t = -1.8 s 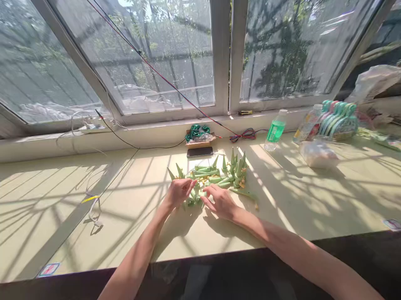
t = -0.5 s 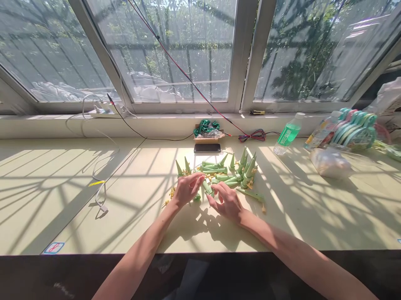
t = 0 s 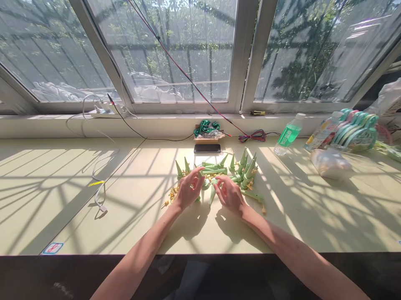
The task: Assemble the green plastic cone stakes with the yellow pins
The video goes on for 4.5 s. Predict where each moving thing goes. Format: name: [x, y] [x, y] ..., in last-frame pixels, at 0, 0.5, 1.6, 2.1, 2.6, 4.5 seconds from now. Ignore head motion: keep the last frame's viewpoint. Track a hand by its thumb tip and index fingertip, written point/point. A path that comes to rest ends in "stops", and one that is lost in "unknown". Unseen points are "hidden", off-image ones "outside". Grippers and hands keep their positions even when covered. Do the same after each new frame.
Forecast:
left hand: [204, 178]/[205, 169] [205, 179]/[205, 175] [209, 180]/[207, 184] [207, 177]/[203, 182] stops
right hand: [216, 187]/[214, 179] [226, 181]/[219, 176] [217, 191]/[212, 190] [225, 177]/[218, 175] [214, 172]/[211, 173] [216, 187]/[211, 184]

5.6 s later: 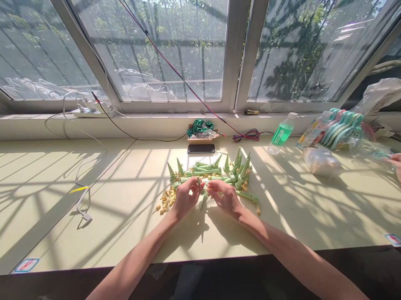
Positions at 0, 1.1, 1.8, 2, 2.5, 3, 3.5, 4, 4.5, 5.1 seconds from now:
left hand: [203, 184]/[201, 188] [206, 190]/[204, 193] [207, 189]/[204, 192] [204, 186]/[202, 189] [205, 190]/[203, 190] [205, 191]/[206, 192] [209, 194]/[211, 181] [211, 193]/[211, 180] [209, 192]/[209, 183] [209, 193]/[208, 186]
right hand: [210, 191]/[206, 187] [208, 191]/[209, 193] [209, 189]/[209, 195] [208, 190]/[206, 191] [209, 191]/[207, 192] [211, 189]/[209, 193] [211, 187]/[209, 189] [211, 188]/[209, 190] [210, 189]/[208, 188] [212, 188]/[209, 185]

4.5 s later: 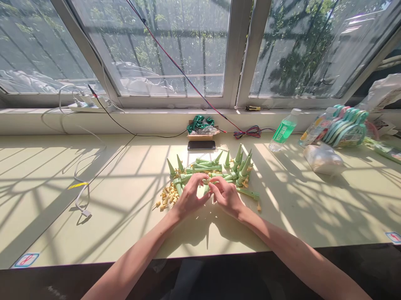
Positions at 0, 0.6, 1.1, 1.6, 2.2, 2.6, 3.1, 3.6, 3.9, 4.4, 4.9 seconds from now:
left hand: [209, 189]/[209, 180] [209, 190]/[208, 183] [209, 189]/[207, 183] [212, 192]/[210, 184] [208, 185]/[207, 171] [208, 185]/[208, 174] stops
right hand: [210, 186]/[208, 185] [212, 185]/[210, 182] [211, 183]/[210, 179] [216, 179]/[218, 175] [214, 182]/[215, 180] [214, 183]/[214, 182] [212, 184]/[213, 184] [210, 187]/[212, 186] [210, 187]/[212, 186] [210, 185]/[212, 187] [209, 184]/[209, 190]

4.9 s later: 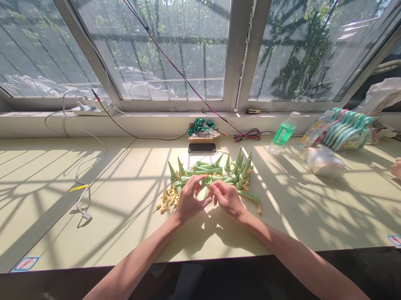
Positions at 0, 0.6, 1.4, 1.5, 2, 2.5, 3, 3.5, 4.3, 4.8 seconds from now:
green plastic cone stake: [204, 185] [206, 183] [204, 183] [203, 184] [210, 180] [211, 179] [211, 180] [210, 180] [211, 185] [211, 188]
left hand: [208, 192]/[207, 178] [211, 192]/[210, 178] [210, 192]/[207, 180] [210, 191]/[208, 180] [211, 192]/[208, 184] [211, 191]/[208, 184] [211, 192]/[211, 177] [211, 192]/[212, 178] [209, 198]/[213, 184] [216, 201]/[213, 188]
right hand: [210, 187]/[210, 192] [212, 186]/[213, 198] [210, 187]/[211, 195] [210, 187]/[212, 196] [210, 187]/[212, 195] [209, 187]/[211, 196] [212, 189]/[212, 195] [212, 191]/[213, 199] [213, 193]/[218, 201] [217, 193]/[221, 203]

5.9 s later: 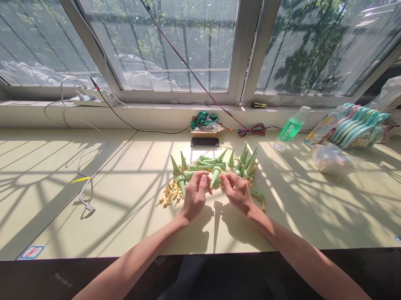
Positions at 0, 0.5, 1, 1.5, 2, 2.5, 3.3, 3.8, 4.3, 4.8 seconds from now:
green plastic cone stake: [216, 176] [211, 184] [212, 186] [213, 185] [214, 185] [214, 183] [212, 188] [213, 186] [215, 179] [217, 182]
small yellow pin: [221, 175] [217, 182] [217, 183] [218, 184] [221, 183] [220, 185] [218, 189] [219, 187] [220, 189] hidden
left hand: [207, 177]/[210, 176] [213, 179]/[212, 172] [213, 184]/[213, 175] [213, 184]/[213, 175] [214, 187]/[214, 177] [211, 185]/[212, 176] [207, 178]/[207, 199] [212, 182]/[207, 197] [217, 190]/[217, 187] [217, 188]/[219, 184]
right hand: [222, 176]/[222, 183] [218, 182]/[218, 187] [217, 182]/[223, 191] [221, 178]/[223, 191] [222, 179]/[224, 195] [223, 181]/[224, 197] [222, 188]/[220, 195] [222, 187]/[220, 192] [224, 182]/[225, 193] [222, 178]/[227, 193]

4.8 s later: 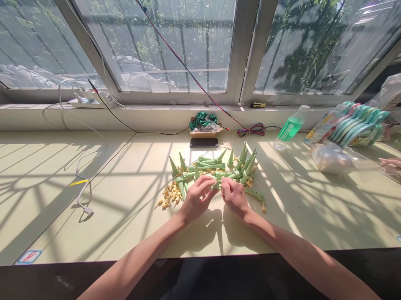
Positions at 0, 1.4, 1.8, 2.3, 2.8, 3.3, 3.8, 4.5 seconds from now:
left hand: [216, 189]/[219, 185] [216, 192]/[220, 190] [216, 188]/[214, 185] [214, 185]/[211, 199] [219, 192]/[216, 198] [219, 196]/[222, 192] [215, 185]/[213, 182] [219, 188]/[213, 193]

